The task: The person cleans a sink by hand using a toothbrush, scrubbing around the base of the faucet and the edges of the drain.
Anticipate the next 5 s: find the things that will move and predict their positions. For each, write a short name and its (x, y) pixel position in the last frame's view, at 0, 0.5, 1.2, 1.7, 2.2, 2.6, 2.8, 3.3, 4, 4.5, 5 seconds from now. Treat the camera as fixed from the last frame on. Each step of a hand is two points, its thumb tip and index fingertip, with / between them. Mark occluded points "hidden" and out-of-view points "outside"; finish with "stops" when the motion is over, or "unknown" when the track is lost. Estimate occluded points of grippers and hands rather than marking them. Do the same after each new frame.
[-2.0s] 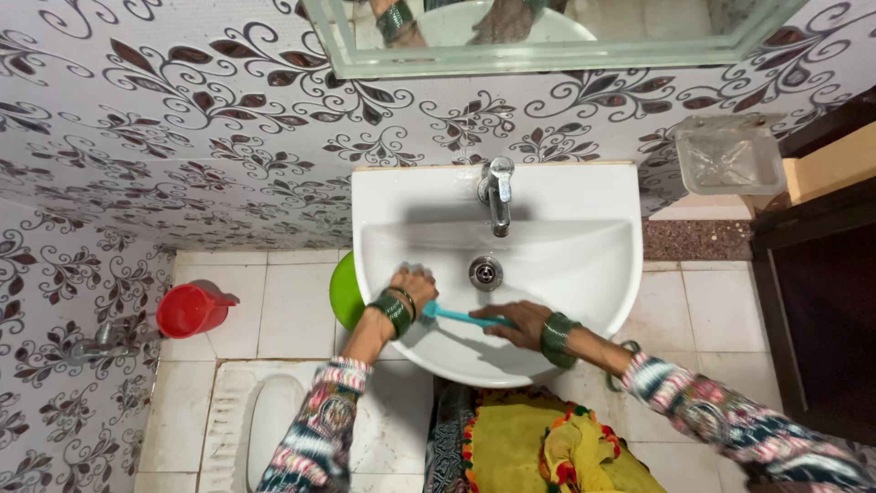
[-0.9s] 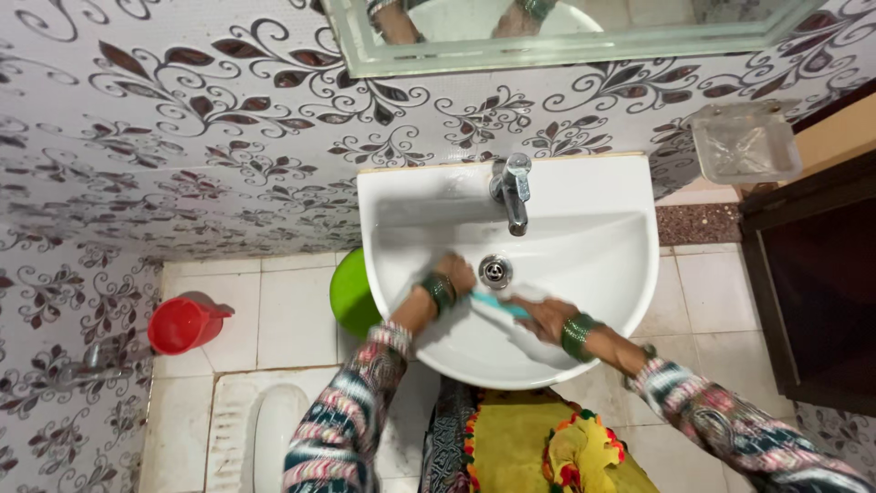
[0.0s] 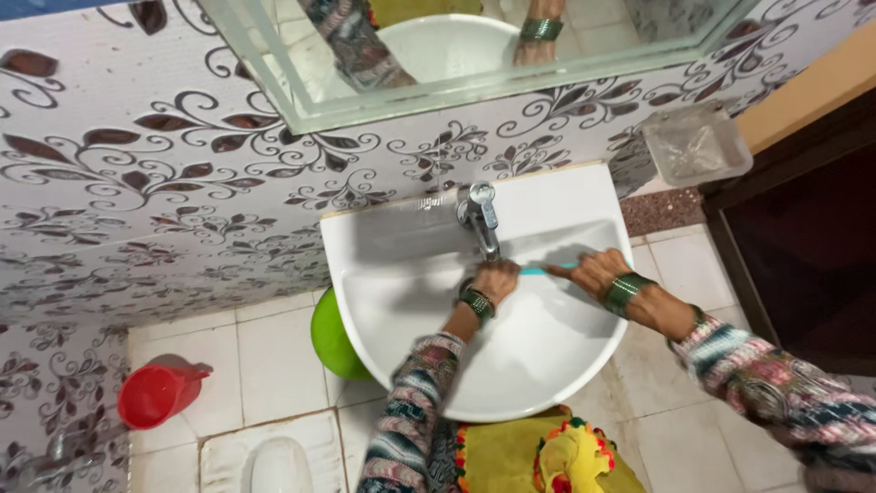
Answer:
turquoise scrubbing brush: (547, 271) (531, 287) (557, 302) (595, 249) (659, 216) (669, 197) (620, 208) (662, 211) (671, 218) (660, 228) (638, 216)
left hand: (503, 274)/(509, 263) (493, 285)/(493, 282) (522, 310)/(524, 297) (540, 266)/(551, 248) (591, 222)/(596, 221) (581, 203)/(596, 187) (572, 186)/(578, 180) (627, 174)/(621, 174) (632, 180)/(638, 181) (622, 189)/(629, 191) (587, 184)/(599, 185)
right hand: (580, 271)/(541, 260) (550, 295)/(529, 278) (586, 315)/(560, 300) (616, 248)/(588, 239) (716, 213)/(666, 203) (701, 212)/(666, 185) (659, 236)/(641, 205) (689, 239)/(679, 209) (691, 241)/(689, 208) (688, 261)/(682, 224) (673, 239)/(661, 210)

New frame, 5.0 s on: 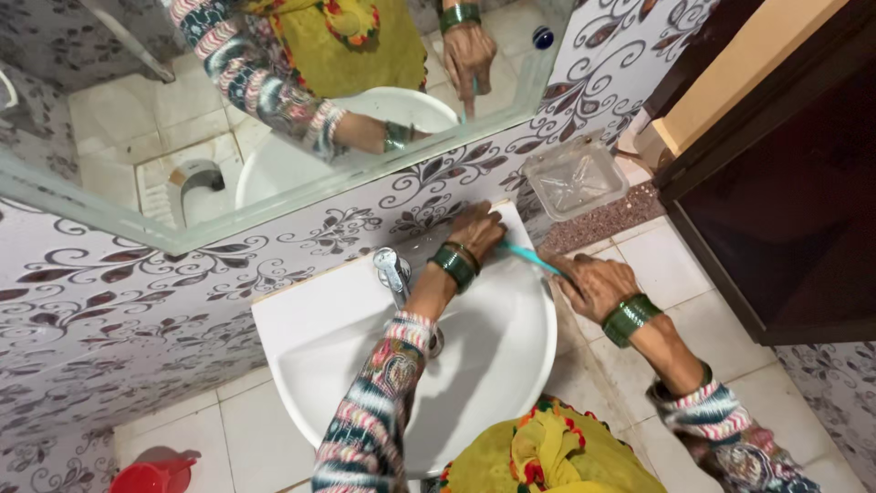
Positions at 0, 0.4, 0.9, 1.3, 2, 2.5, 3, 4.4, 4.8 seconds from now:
turquoise scrubbing brush: (534, 259) (509, 248) (503, 244) (494, 238) (506, 248) (496, 237) (460, 232) (365, 263) (356, 261)
left hand: (488, 234)/(500, 232) (459, 233)/(457, 231) (451, 244)/(453, 238) (445, 239)/(443, 218) (456, 264)/(455, 266) (453, 248)/(454, 249) (436, 256)/(430, 245) (318, 314)/(332, 279) (312, 314)/(327, 277)
right hand: (561, 280)/(547, 254) (522, 261)/(507, 241) (494, 249)/(466, 239) (484, 244)/(465, 239) (489, 257)/(472, 258) (478, 249)/(472, 247) (449, 243)/(421, 236) (400, 259)/(386, 240) (408, 250)/(377, 244)

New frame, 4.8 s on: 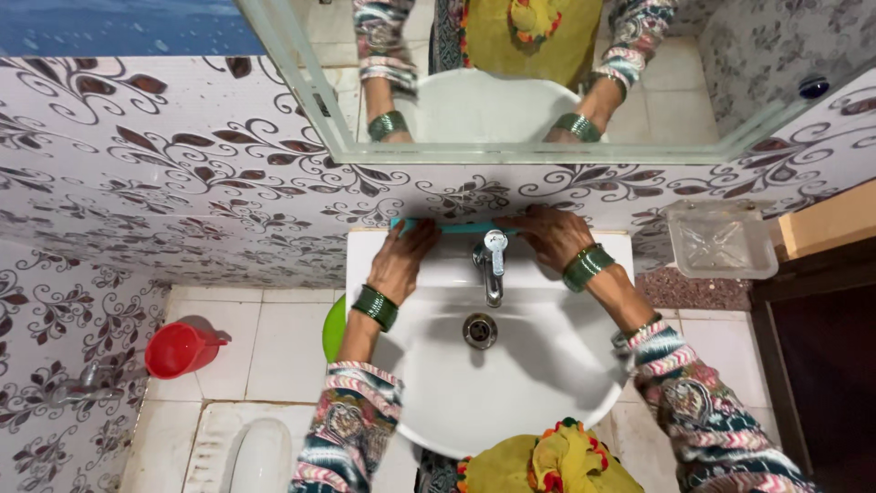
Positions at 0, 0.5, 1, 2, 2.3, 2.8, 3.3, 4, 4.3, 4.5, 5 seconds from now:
turquoise scrubbing brush: (472, 227) (472, 226) (425, 250) (414, 292) (422, 273) (429, 259) (438, 267) (462, 317) (458, 313) (455, 305) (451, 323)
left hand: (409, 259)/(437, 231) (406, 263)/(434, 233) (367, 268)/(392, 243) (362, 300)/(390, 272) (354, 263)/(372, 246) (369, 262)/(383, 249) (373, 256)/(390, 240) (429, 267)/(452, 262) (441, 263)/(458, 256) (443, 257)/(458, 249) (420, 279)/(438, 280)
right hand: (527, 237)/(501, 219) (521, 233)/(506, 212) (481, 268)/(448, 243) (448, 332)/(429, 293) (458, 296)/(435, 266) (457, 268)/(437, 251) (435, 270)/(409, 250) (462, 329)/(458, 284) (458, 326)/(461, 277) (453, 323)/(460, 273) (454, 347)/(445, 292)

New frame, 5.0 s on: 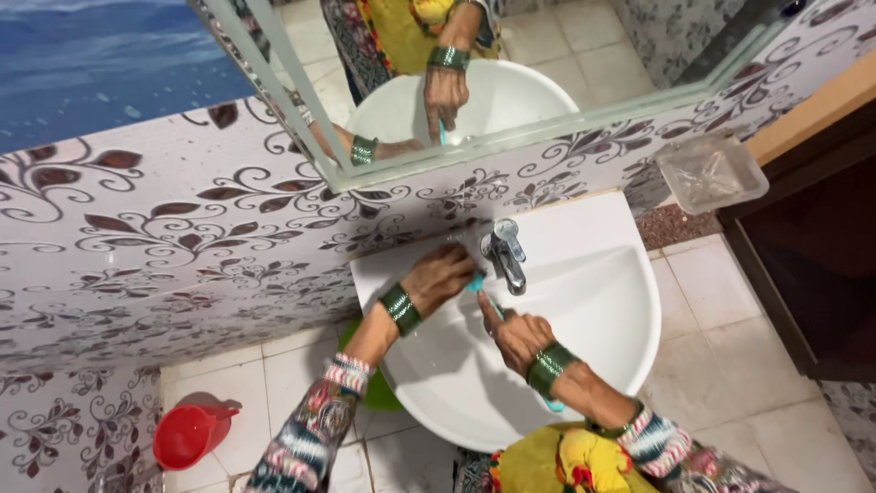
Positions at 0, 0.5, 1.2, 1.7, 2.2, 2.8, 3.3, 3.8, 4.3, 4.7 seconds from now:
turquoise scrubbing brush: (500, 316) (460, 303) (413, 287) (401, 274) (402, 273) (438, 277) (473, 287) (479, 287) (487, 297) (490, 305)
left hand: (455, 281)/(474, 278) (396, 293)/(407, 279) (349, 290)/(357, 271) (336, 283)/(342, 261) (335, 284)/(344, 260) (368, 276)/(379, 254) (420, 264)/(429, 250) (434, 256)/(446, 246) (449, 257)/(458, 251) (459, 256)/(470, 251)
right hand: (510, 339)/(485, 288) (475, 316)/(434, 282) (421, 294)/(381, 277) (398, 278)/(366, 266) (404, 281)/(366, 264) (440, 281)/(405, 260) (488, 300)/(451, 261) (494, 306)/(466, 260) (495, 317)/(476, 265) (481, 312)/(478, 269)

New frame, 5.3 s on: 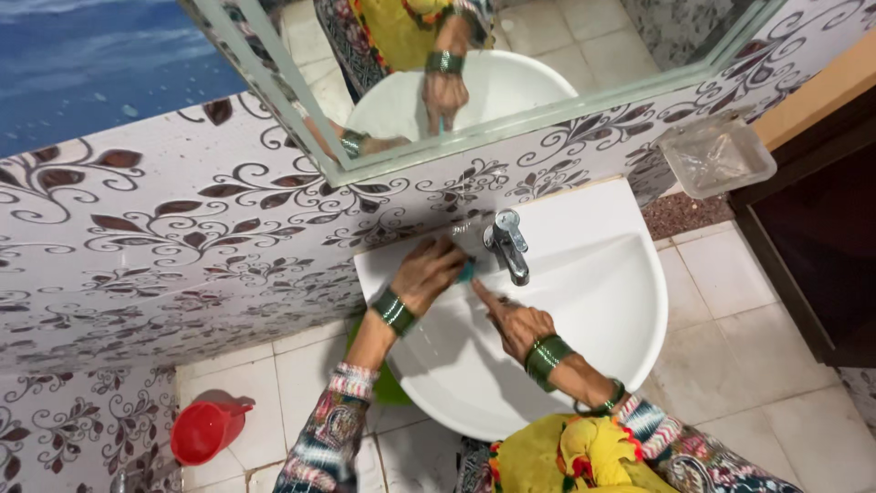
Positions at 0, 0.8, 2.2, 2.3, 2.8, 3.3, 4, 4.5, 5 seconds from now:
turquoise scrubbing brush: (498, 304) (551, 302) (616, 252) (622, 251) (624, 237) (626, 228) (643, 218) (680, 226) (694, 227)
left hand: (447, 273)/(462, 266) (496, 285)/(502, 278) (537, 274)/(508, 257) (540, 277)/(505, 263) (555, 274)/(501, 267) (581, 278)/(564, 263) (582, 215)/(583, 204) (648, 193)/(647, 187) (665, 195)/(665, 198)
right hand: (496, 318)/(478, 277) (572, 330)/(529, 287) (622, 258)/(569, 245) (629, 253)/(575, 241) (639, 249)/(589, 229) (625, 237)/(588, 216) (646, 217)/(616, 195) (692, 230)/(666, 193) (695, 236)/(682, 203)

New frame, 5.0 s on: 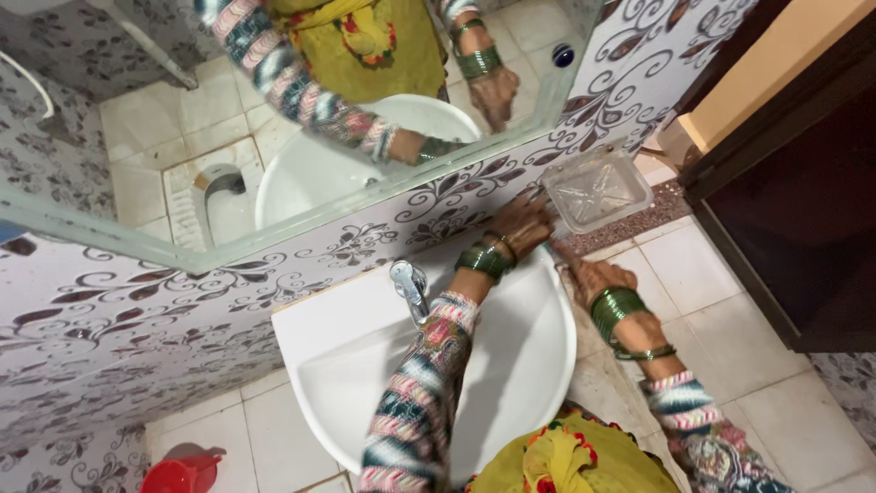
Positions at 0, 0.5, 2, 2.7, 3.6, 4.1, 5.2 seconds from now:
turquoise scrubbing brush: (571, 263) (561, 277) (523, 299) (505, 275) (492, 255) (488, 250) (563, 301)
left hand: (545, 231)/(547, 232) (524, 247)/(535, 244) (488, 279)/(488, 270) (468, 267)/(460, 258) (459, 262)/(452, 253) (457, 256)/(443, 247) (531, 288)/(532, 270)
right hand: (568, 274)/(555, 241) (563, 290)/(550, 256) (518, 308)/(498, 280) (496, 285)/(485, 273) (490, 272)/(464, 255) (484, 264)/(460, 251) (567, 304)/(552, 276)

